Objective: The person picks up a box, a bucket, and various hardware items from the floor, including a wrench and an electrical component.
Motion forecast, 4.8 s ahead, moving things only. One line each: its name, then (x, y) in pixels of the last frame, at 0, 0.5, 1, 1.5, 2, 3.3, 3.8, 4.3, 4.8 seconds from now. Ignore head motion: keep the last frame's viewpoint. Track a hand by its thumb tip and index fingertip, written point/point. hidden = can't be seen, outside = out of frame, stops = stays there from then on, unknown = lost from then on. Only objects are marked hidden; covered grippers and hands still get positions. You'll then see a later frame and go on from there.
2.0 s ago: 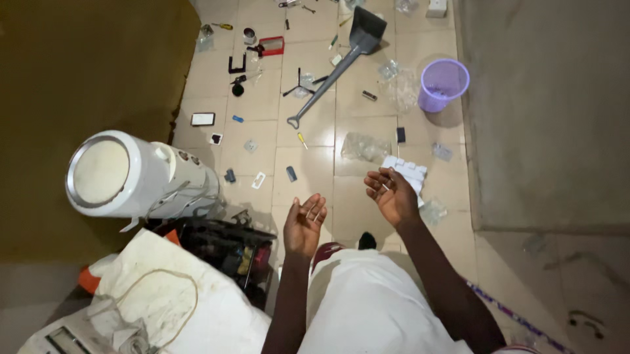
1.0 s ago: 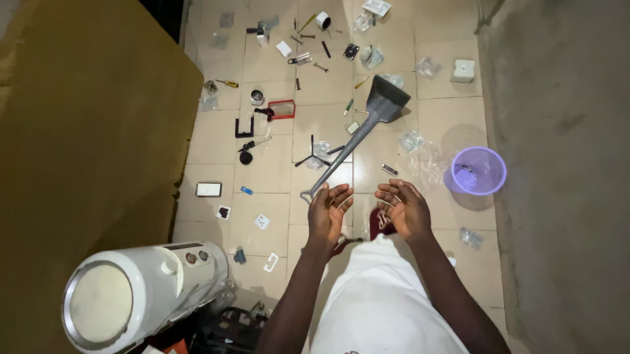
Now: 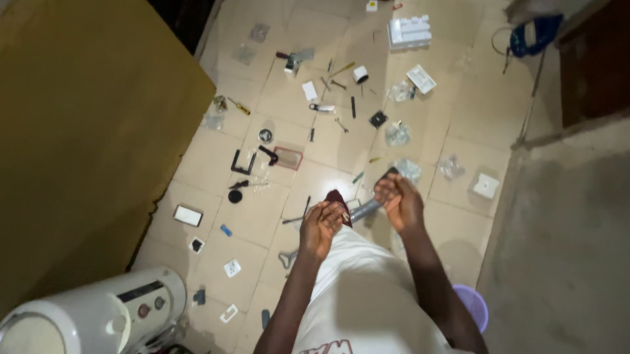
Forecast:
rusty open-end wrench: (339, 85) (339, 85) (339, 85) (339, 85) (339, 85) (339, 85) (339, 85) (346, 80) (348, 62)
left hand: (318, 205)/(325, 204) (313, 86)/(320, 86) (279, 41)/(284, 43) (296, 17)/(300, 18) (343, 17)/(343, 16) (364, 41)/(363, 45) (352, 71)/(352, 73) (353, 71)/(353, 73) (364, 62)/(363, 66)
right hand: (402, 177)/(392, 176) (381, 68)/(375, 72) (356, 19)/(350, 23) outside outside (343, 34)/(342, 35) (340, 72)/(338, 75) (341, 77)/(342, 77) (353, 60)/(352, 62)

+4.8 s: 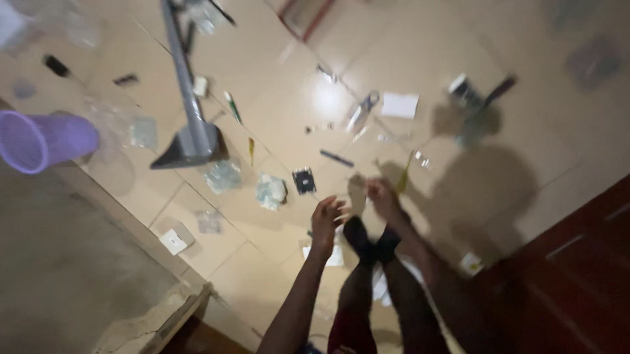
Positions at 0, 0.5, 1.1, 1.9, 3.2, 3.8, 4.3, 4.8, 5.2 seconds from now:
rusty open-end wrench: (354, 182) (259, 248) hidden hidden hidden hidden hidden hidden hidden
left hand: (334, 204)/(336, 198) (261, 222)/(270, 219) outside unknown
right hand: (366, 190)/(366, 185) (292, 236)/(291, 226) outside unknown

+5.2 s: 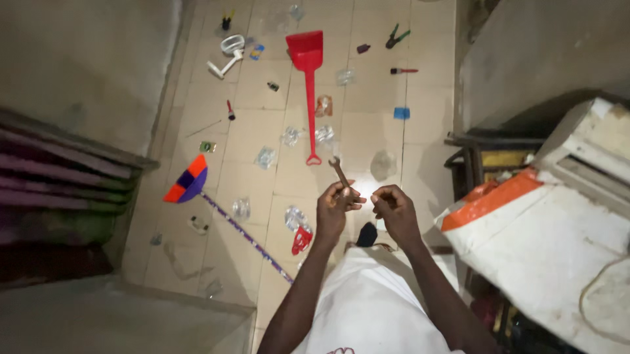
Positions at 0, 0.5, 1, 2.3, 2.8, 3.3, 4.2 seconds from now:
rusty open-end wrench: (344, 179) (382, 105) outside outside outside outside outside
left hand: (347, 187)/(352, 182) (372, 110)/(376, 107) outside/(378, 6) outside outside outside outside
right hand: (374, 197)/(375, 195) (383, 95)/(379, 101) outside outside outside outside outside

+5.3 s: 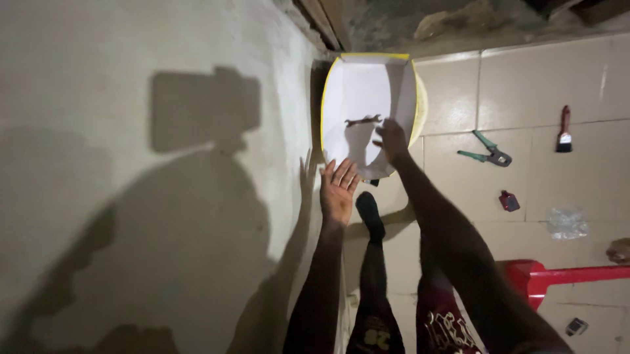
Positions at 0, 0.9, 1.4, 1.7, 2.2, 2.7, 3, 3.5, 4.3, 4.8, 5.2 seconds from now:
left hand: (322, 172)/(335, 160) (311, 234)/(354, 213) (480, 341)/(551, 334) outside outside unknown
right hand: (383, 119)/(379, 115) (537, 257)/(491, 240) outside outside outside outside outside unknown

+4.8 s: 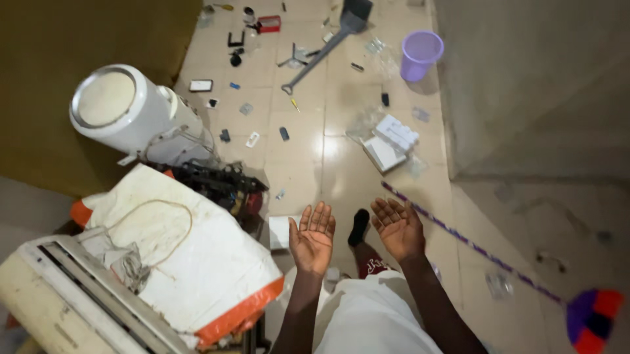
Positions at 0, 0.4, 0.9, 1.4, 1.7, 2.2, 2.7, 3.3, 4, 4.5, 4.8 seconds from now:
left hand: (290, 220)/(310, 209) (287, 140)/(304, 133) (271, 72)/(285, 68) outside outside outside outside outside outside outside outside
right hand: (409, 202)/(391, 202) (394, 98)/(379, 101) (354, 41)/(344, 46) outside outside outside outside outside outside outside outside

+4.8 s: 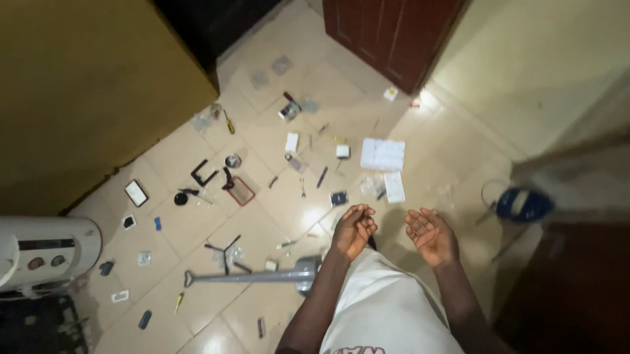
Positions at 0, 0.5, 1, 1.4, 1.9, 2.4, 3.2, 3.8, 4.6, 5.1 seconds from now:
white and black electrical component: (343, 151) (343, 151) (343, 151) (343, 151) (343, 151) (343, 151) (343, 149) (339, 154) (318, 234) (254, 276)
left hand: (360, 206)/(364, 207) (326, 154)/(327, 148) (332, 161)/(333, 159) (351, 143)/(354, 138) (345, 158)/(351, 155) (344, 157)/(350, 155) (359, 174)/(358, 177) (354, 156)/(324, 154) (319, 244)/(308, 238) (254, 299)/(248, 278)
right hand: (434, 211)/(422, 210) (405, 140)/(397, 145) (396, 120)/(388, 125) (384, 112)/(380, 116) (352, 127)/(354, 129) (347, 148)/(345, 137) (344, 149)/(343, 138) (350, 160)/(334, 140) (323, 215)/(306, 216) (256, 260)/(239, 264)

